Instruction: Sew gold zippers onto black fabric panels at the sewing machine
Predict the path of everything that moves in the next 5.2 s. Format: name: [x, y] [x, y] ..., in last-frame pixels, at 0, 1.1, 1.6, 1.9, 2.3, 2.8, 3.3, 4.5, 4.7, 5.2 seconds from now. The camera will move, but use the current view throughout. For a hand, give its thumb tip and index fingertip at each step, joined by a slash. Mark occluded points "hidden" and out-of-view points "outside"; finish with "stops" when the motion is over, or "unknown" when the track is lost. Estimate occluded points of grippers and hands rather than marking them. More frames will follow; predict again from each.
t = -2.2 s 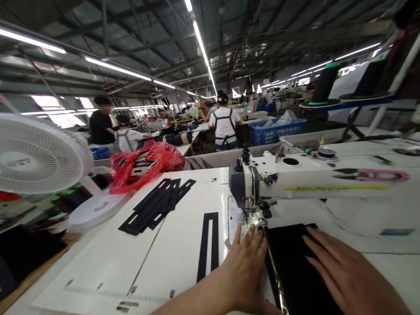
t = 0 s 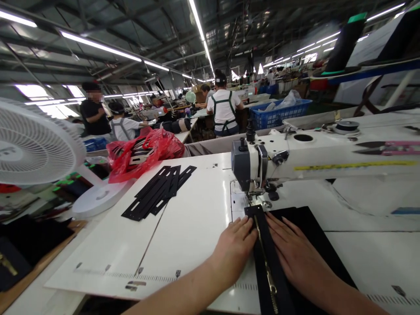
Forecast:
black fabric panel with gold zipper: [299, 254] [297, 257] [297, 256] [298, 252] [294, 244] [292, 231] [289, 220] [291, 225] [290, 224] [294, 223]
black slotted zipper facing strip: [266, 262] [258, 258] [258, 259] [262, 251] [262, 248] [263, 237] [261, 227] stops
left hand: [254, 238]/[261, 230] [250, 238]/[257, 230] [249, 238]/[256, 230] [252, 234]/[261, 227] [255, 234]/[260, 226] [255, 220]/[258, 215] [255, 216]/[257, 210] [255, 214]/[262, 211] [254, 208]/[260, 208] [255, 227]/[260, 223]
right hand: [273, 243]/[258, 221] [268, 245]/[254, 221] [269, 244]/[257, 219] [273, 245]/[256, 223] [273, 247]/[257, 225] [271, 232]/[256, 212] [273, 228]/[257, 208] [270, 226]/[254, 208] [270, 221]/[254, 205] [275, 238]/[257, 216]

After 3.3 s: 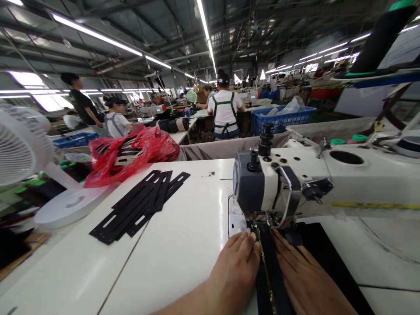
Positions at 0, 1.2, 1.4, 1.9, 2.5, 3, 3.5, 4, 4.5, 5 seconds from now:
black fabric panel with gold zipper: [308, 267] [311, 275] [310, 273] [317, 274] [312, 249] [309, 244] [308, 243] [309, 246] [309, 244] [313, 242]
black slotted zipper facing strip: [268, 271] [269, 277] [269, 277] [270, 278] [268, 251] [265, 240] [266, 244] [266, 246] [263, 246] [264, 240]
left hand: [261, 255]/[263, 244] [261, 251]/[269, 246] [259, 243]/[266, 240] [261, 273]/[266, 264] [257, 243]/[262, 243] [249, 248]/[258, 245] [253, 255]/[261, 246] [255, 252]/[263, 244] [255, 265]/[265, 254] [260, 258]/[263, 255]
right hand: [284, 273]/[263, 243] [279, 269]/[259, 242] [279, 260]/[258, 235] [288, 290]/[264, 258] [274, 257]/[257, 232] [278, 259]/[263, 245] [273, 236]/[262, 236] [270, 235]/[264, 235] [282, 255]/[270, 249] [290, 267]/[266, 254]

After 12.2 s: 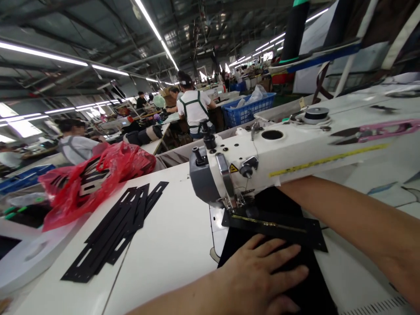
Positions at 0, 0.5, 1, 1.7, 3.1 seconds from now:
black fabric panel with gold zipper: [272, 249] [288, 253] [287, 251] [281, 235] [279, 244]
black slotted zipper facing strip: [274, 227] [269, 213] [263, 211] [268, 207] [268, 207]
left hand: [304, 307]/[310, 269] [319, 283]/[314, 244] [233, 235]/[238, 227] [228, 218]/[232, 219] [228, 218]/[223, 211]

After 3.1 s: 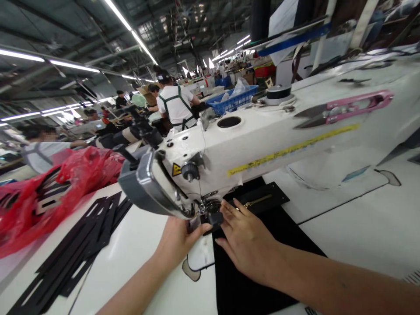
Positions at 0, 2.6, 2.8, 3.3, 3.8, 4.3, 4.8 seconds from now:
black fabric panel with gold zipper: [259, 245] [245, 235] [254, 242] [255, 239] [258, 235] [233, 248] [233, 259]
black slotted zipper facing strip: [248, 205] [241, 204] [243, 203] [244, 199] [249, 204] [242, 238] [228, 257]
left hand: [206, 222]/[201, 214] [208, 231]/[212, 223] [209, 229]/[214, 223] [209, 229]/[215, 221] [208, 230]/[215, 223] [196, 232]/[196, 219] [218, 308]/[226, 282]
right hand: [216, 238]/[214, 213] [247, 233]/[230, 225] [220, 223]/[209, 219] [220, 222]/[210, 220] [224, 222]/[215, 219] [267, 240]/[274, 245] [288, 284]/[257, 255]

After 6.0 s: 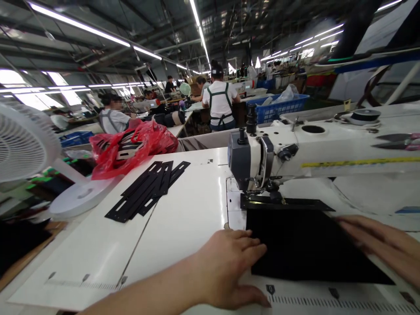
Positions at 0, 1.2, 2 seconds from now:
black fabric panel with gold zipper: [302, 241] [282, 228] [293, 238]
left hand: [258, 262]/[264, 241] [250, 227]/[253, 225] [245, 216]/[252, 210]

